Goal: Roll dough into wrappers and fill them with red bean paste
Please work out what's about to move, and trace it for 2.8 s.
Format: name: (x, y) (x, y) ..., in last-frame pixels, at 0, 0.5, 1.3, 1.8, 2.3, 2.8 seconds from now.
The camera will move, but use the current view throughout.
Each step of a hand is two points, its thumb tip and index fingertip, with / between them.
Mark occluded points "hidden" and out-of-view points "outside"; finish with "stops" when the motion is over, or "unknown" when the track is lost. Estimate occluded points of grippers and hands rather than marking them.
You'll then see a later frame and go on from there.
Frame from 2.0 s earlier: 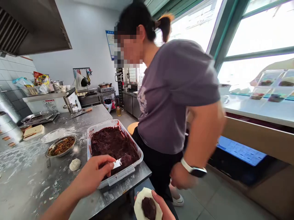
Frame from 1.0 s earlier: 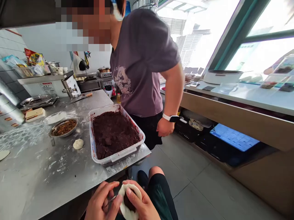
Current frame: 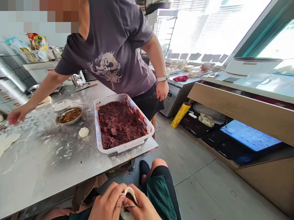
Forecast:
metal filling spatula: (127, 206) (129, 214) (130, 209) (133, 212) (131, 205) (133, 209)
right hand: (124, 199)/(124, 200) (124, 208)/(126, 206) (124, 194)/(124, 197) (126, 203)/(126, 200) (126, 193)/(124, 194) (126, 199)/(126, 198)

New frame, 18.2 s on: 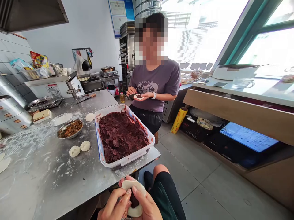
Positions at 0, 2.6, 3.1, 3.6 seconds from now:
white dough wrapper: (134, 197) (141, 193) (142, 197) (134, 209)
right hand: (136, 185)/(128, 178) (149, 178)/(138, 176) (147, 181)/(137, 176) (140, 186)/(127, 189)

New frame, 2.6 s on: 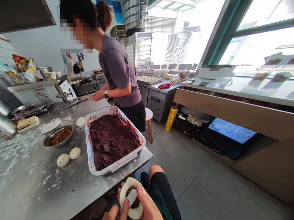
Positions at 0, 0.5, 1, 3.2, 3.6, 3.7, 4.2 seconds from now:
metal filling spatula: hidden hidden (105, 216) (110, 137) (98, 158) outside outside
white dough wrapper: (132, 198) (132, 202) (125, 216) hidden hidden (132, 209) outside
right hand: (139, 181)/(129, 180) (137, 184)/(129, 180) (131, 190)/(119, 194) unknown

